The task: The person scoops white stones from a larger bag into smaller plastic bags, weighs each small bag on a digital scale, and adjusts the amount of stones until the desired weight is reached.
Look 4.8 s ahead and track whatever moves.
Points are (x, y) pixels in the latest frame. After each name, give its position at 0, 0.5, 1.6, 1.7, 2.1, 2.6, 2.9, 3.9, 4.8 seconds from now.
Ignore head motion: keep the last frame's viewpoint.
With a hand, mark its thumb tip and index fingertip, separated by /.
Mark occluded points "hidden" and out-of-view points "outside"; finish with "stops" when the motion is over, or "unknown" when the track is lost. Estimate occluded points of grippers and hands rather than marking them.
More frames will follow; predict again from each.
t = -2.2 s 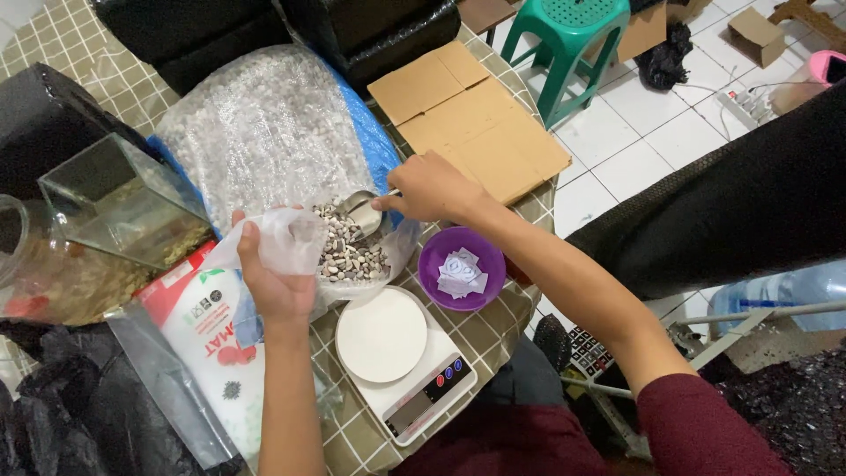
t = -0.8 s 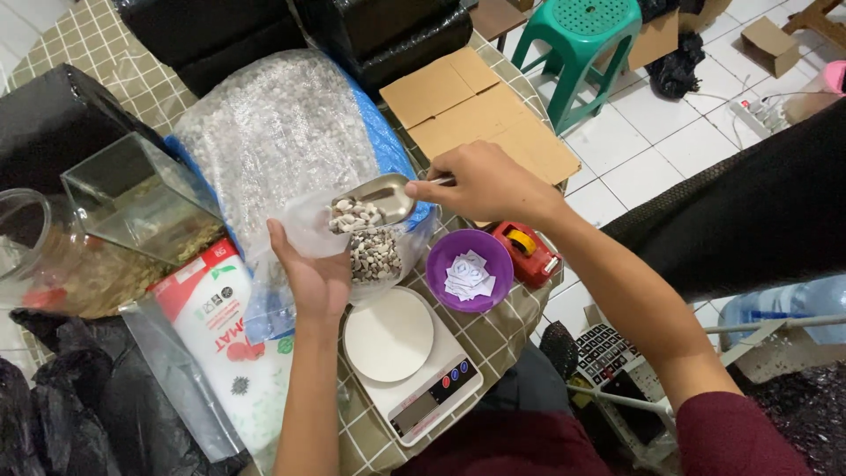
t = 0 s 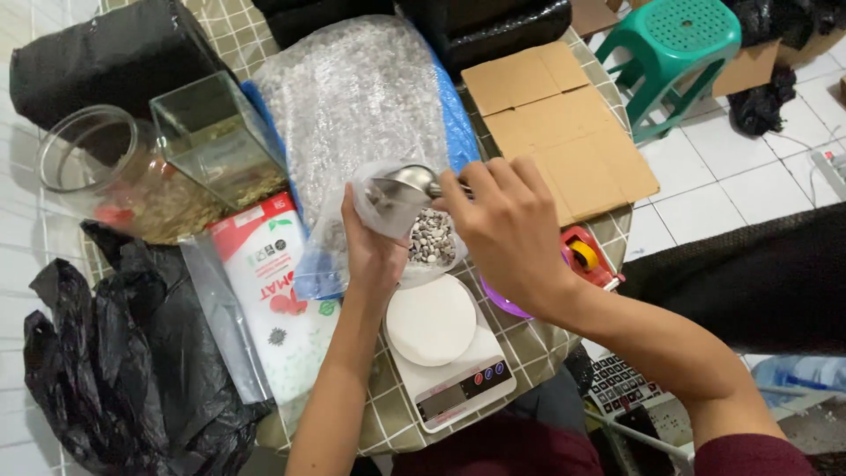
metal scoop: (408, 186) (466, 224) (409, 236) (409, 236) (410, 242) (412, 243) (412, 246) (447, 243) (462, 243)
small clear plastic bag: (383, 201) (345, 191) (361, 192) (362, 191) (365, 197) (362, 193) (359, 193) (364, 195) (367, 198)
left hand: (348, 179)/(384, 168) (301, 187)/(329, 168) (319, 177)/(345, 163) (322, 177)/(346, 163) (327, 177)/(350, 166) (325, 178)/(346, 167) (327, 181)/(348, 167) (333, 185)/(350, 167) (334, 189)/(357, 167)
right hand: (432, 197)/(453, 185) (503, 232)/(507, 218) (430, 269)/(436, 256) (429, 270)/(435, 252) (429, 269)/(436, 253) (434, 270)/(438, 252) (436, 277)/(440, 260) (474, 287)/(473, 261) (491, 288)/(488, 262)

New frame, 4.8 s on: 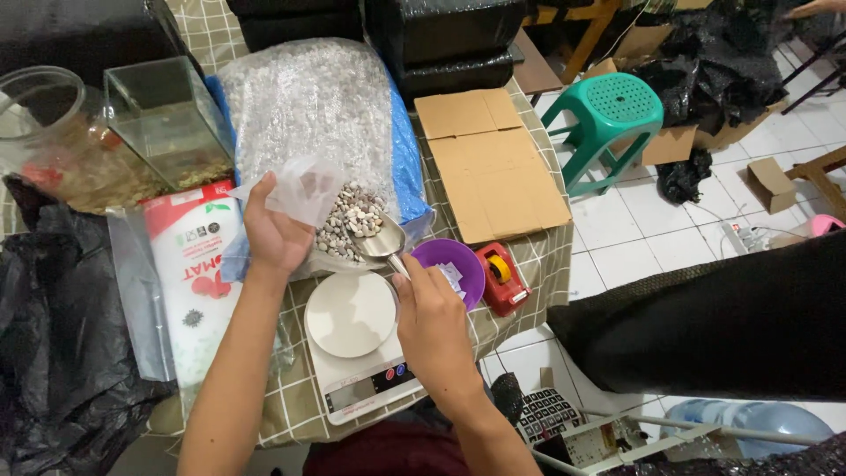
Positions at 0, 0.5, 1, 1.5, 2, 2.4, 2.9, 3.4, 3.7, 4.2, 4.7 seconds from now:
metal scoop: (378, 235) (368, 210) (354, 200) (404, 206) (345, 237) (333, 230) (331, 226) (362, 225) (372, 228) (356, 205) (305, 197)
small clear plastic bag: (303, 192) (312, 198) (317, 200) (296, 187) (285, 179) (284, 182) (288, 182) (283, 188) (282, 187) (295, 193) (289, 199)
left hand: (269, 176)/(297, 162) (279, 166)/(316, 166) (280, 177)/(316, 173) (253, 166)/(285, 159) (243, 163)/(269, 151) (246, 164)/(271, 150) (250, 163)/(272, 148) (243, 173)/(264, 153) (238, 169)/(263, 153) (255, 172)/(284, 158) (253, 171)/(292, 151)
right hand: (400, 278)/(402, 257) (399, 249)/(399, 230) (385, 236)/(376, 214) (431, 239)/(431, 228) (357, 269)/(367, 267) (342, 256)/(352, 266) (340, 255)/(349, 256) (375, 260)/(380, 245) (398, 264)/(400, 247) (390, 239)/(390, 225) (347, 231)/(340, 206)

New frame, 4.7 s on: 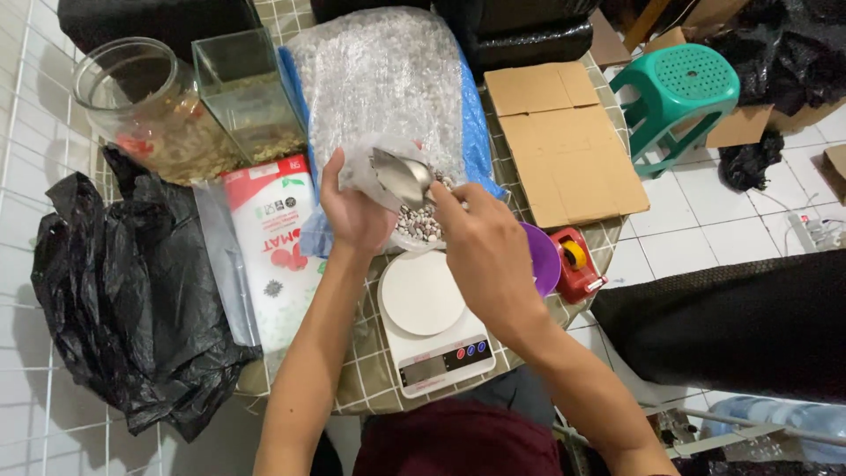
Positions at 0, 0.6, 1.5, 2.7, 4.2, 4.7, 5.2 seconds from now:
metal scoop: (403, 177) (447, 221) (449, 206) (444, 201) (446, 173) stops
small clear plastic bag: (374, 177) (359, 158) (383, 165) (372, 161) (773, 342) (713, 320) (602, 264)
left hand: (343, 149)/(379, 129) (313, 145)/(345, 122) (339, 150)/(365, 132) (339, 149)/(362, 125) (743, 358)/(738, 325) (695, 335)/(689, 307) (585, 280)/(574, 266)
right hand: (442, 213)/(436, 187) (469, 249)/(475, 246) (469, 241)/(475, 229) (471, 208)/(468, 197) (749, 349)/(754, 343) (690, 327)/(698, 326) (579, 279)/(590, 279)

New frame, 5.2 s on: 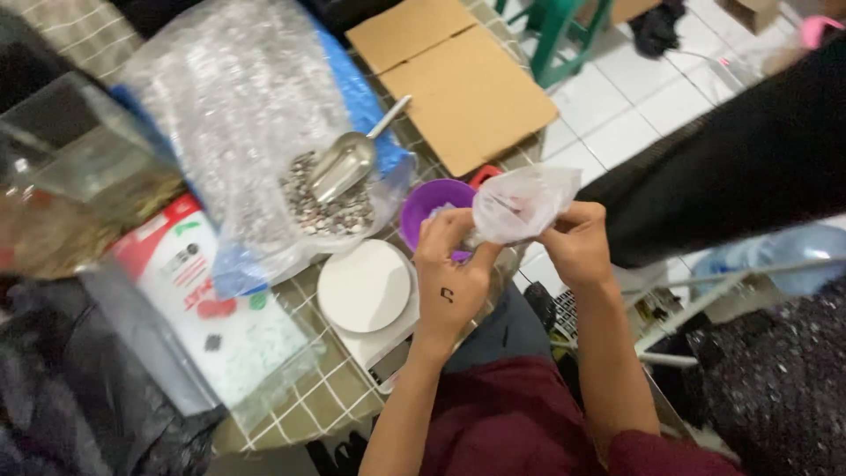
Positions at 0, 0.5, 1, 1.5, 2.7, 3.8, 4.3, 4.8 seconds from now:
small clear plastic bag: (521, 205) (528, 183) (529, 250) (515, 254) (348, 268) (360, 280) (352, 275) (349, 272)
left hand: (503, 231)/(489, 221) (472, 273)/(392, 199) (439, 356)/(417, 337) (432, 357)/(417, 332) (420, 375)/(339, 378) (362, 321)/(296, 291) (343, 328)/(289, 288) (256, 253)/(246, 228)
right hand: (510, 224)/(520, 220) (524, 203)/(531, 199) (520, 262)/(524, 263) (510, 270)/(510, 266) (352, 294)/(346, 293) (394, 291)/(389, 284) (400, 281)/(385, 274) (436, 282)/(433, 289)

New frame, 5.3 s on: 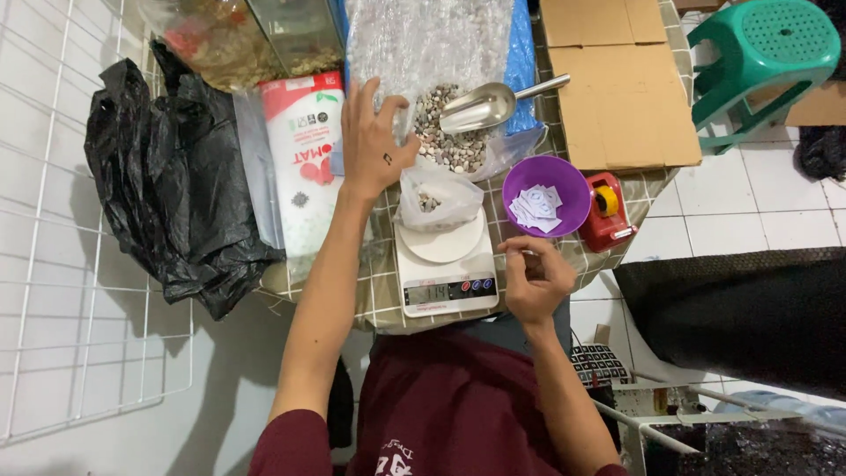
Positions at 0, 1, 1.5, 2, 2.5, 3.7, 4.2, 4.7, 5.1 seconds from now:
metal scoop: (482, 107) (484, 110) (482, 117) (455, 121) (447, 117) (502, 135) (486, 145) (501, 128) (493, 109)
left hand: (409, 137)/(406, 110) (410, 132)/(408, 113) (413, 130)/(408, 111) (396, 110)/(396, 110) (395, 107)/(394, 98) (402, 115)/(401, 115) stops
right hand: (516, 247)/(507, 247) (545, 102)/(529, 80) (545, 98)/(531, 88) (494, 120)/(493, 118) (485, 117)/(481, 117) (555, 115)/(547, 106) (550, 111)/(538, 106) (557, 118)/(552, 104) (540, 102)/(539, 92)

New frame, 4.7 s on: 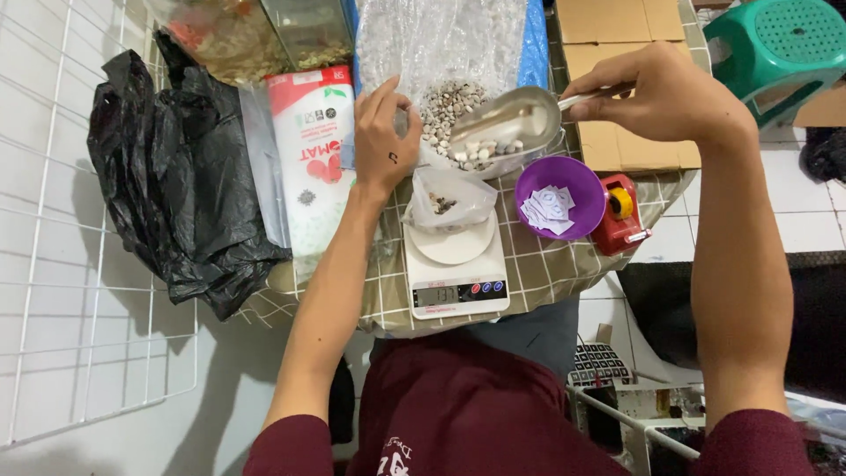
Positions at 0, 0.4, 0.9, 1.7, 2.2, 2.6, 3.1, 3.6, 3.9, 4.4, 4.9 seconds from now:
metal scoop: (513, 126) (504, 106) (484, 81) (490, 109) (485, 118) (485, 118) (485, 118) (485, 118) (485, 118) (485, 118) (498, 78)
small clear plastic bag: (449, 200) (449, 200) (449, 200) (449, 200) (449, 200) (420, 201) (437, 206) (470, 144) (445, 124) (388, 116) (402, 129)
left hand: (412, 111)/(411, 110) (411, 110)/(410, 108) (413, 109)/(411, 111) (414, 113)/(411, 109) (418, 101)/(408, 94) (427, 110)/(422, 105) (429, 109)/(430, 113) (434, 106)/(449, 129) (387, 130)/(434, 131) (342, 94)/(384, 97) (360, 99)/(368, 77)
right hand: (572, 116)/(567, 102) (552, 99)/(551, 89) (531, 88)/(533, 71) (538, 100)/(535, 91) (483, 162)/(478, 157) (411, 247)/(432, 205) (439, 208)/(451, 192) (486, 150)/(507, 141) (446, 125)/(477, 119) (519, 78)/(521, 67) (567, 84)/(560, 90)

